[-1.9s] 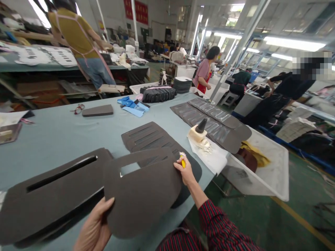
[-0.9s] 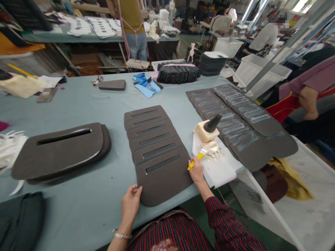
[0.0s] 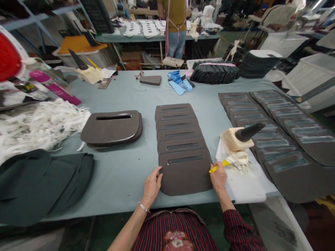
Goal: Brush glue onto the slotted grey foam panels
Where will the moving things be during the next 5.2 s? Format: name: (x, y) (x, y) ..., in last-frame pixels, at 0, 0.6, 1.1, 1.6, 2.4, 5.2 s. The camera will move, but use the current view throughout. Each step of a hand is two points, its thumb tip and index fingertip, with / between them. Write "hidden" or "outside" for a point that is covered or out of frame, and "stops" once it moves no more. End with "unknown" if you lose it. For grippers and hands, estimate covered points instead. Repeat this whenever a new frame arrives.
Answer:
yellow-handled glue brush: (220, 166) (219, 167) (219, 166) (219, 166) (218, 165) (133, 170)
slotted grey foam panel: (185, 172) (186, 172) (185, 172) (185, 172) (185, 171) (185, 164)
dark green fabric piece: (42, 185) (42, 185) (42, 185) (42, 185) (42, 185) (46, 174)
left hand: (161, 174)/(162, 168) (162, 174)/(162, 168) (163, 174)/(162, 168) (163, 173)/(162, 167) (163, 173)/(162, 167) (95, 171)/(96, 171)
right hand: (212, 165)/(214, 166) (213, 165)/(214, 166) (214, 165)/(214, 166) (213, 165)/(214, 165) (213, 165)/(214, 165) (121, 181)/(126, 174)

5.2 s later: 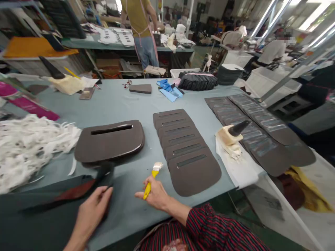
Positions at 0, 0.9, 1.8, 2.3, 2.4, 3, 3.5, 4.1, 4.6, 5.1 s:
yellow-handled glue brush: (152, 179) (166, 168) (226, 167) (226, 166) (227, 167) (236, 163) (151, 153) (61, 139) (107, 117) (124, 115)
dark green fabric piece: (63, 206) (139, 194) (205, 186) (203, 182) (204, 182) (185, 174) stops
right hand: (142, 194)/(147, 185) (163, 177)/(159, 174) (219, 169)/(220, 170) (222, 167)/(221, 167) (223, 167)/(222, 167) (228, 163)/(228, 163) (143, 162)/(146, 162) (57, 137)/(60, 138) (102, 116)/(106, 119) (120, 113)/(124, 116)

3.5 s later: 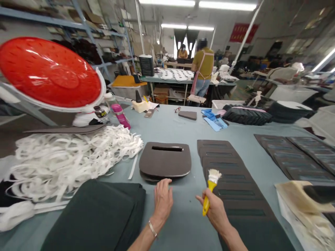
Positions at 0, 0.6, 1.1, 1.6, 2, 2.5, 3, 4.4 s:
yellow-handled glue brush: (210, 190) (140, 151) (168, 139) (182, 140) (199, 153) (156, 165) (199, 176) (175, 144)
left hand: (170, 188)/(173, 182) (157, 177)/(161, 168) (157, 175)/(162, 167) (160, 175)/(163, 167) (161, 175)/(163, 167) (141, 156)/(145, 154) (142, 159)/(146, 155) (161, 167)/(161, 159)
right hand: (201, 197)/(204, 199) (140, 149)/(139, 150) (166, 138)/(167, 140) (180, 138)/(180, 141) (197, 151)/(197, 155) (156, 162)/(156, 163) (194, 175)/(196, 175) (172, 143)/(172, 145)

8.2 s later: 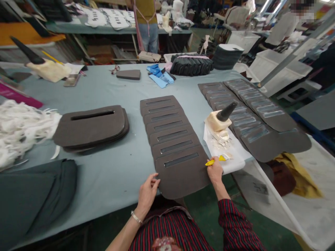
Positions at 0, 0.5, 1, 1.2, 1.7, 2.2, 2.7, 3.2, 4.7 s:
yellow-handled glue brush: (215, 161) (215, 159) (215, 159) (215, 160) (215, 160) (215, 160) (215, 159) (215, 160) (203, 156)
left hand: (159, 180)/(158, 175) (158, 180)/(159, 175) (160, 180)/(159, 175) (161, 180)/(159, 175) (161, 180)/(158, 175) (159, 179)/(159, 175) (160, 180)/(159, 175) (161, 176)/(160, 171) (176, 174)/(169, 159)
right hand: (208, 160)/(210, 160) (208, 160)/(210, 159) (208, 160)/(210, 159) (209, 160)/(210, 159) (208, 160)/(210, 160) (207, 159)/(210, 160) (207, 160)/(210, 160) (208, 160)/(210, 160) (201, 159)/(197, 156)

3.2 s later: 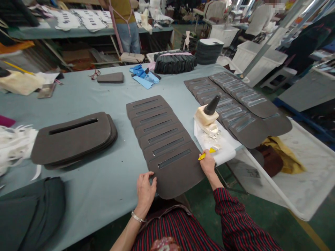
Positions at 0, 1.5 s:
yellow-handled glue brush: (207, 153) (195, 151)
left hand: (155, 178)/(154, 173) (171, 174)/(162, 160)
right hand: (201, 155)/(203, 154) (194, 154)/(190, 152)

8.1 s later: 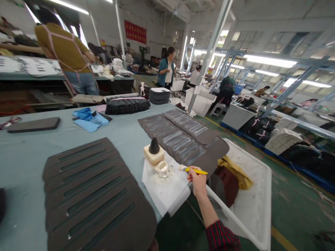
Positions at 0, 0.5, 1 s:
yellow-handled glue brush: (193, 171) (172, 169) (163, 177)
right hand: (190, 168)/(190, 167) (174, 164)/(176, 169) (167, 171)/(167, 179)

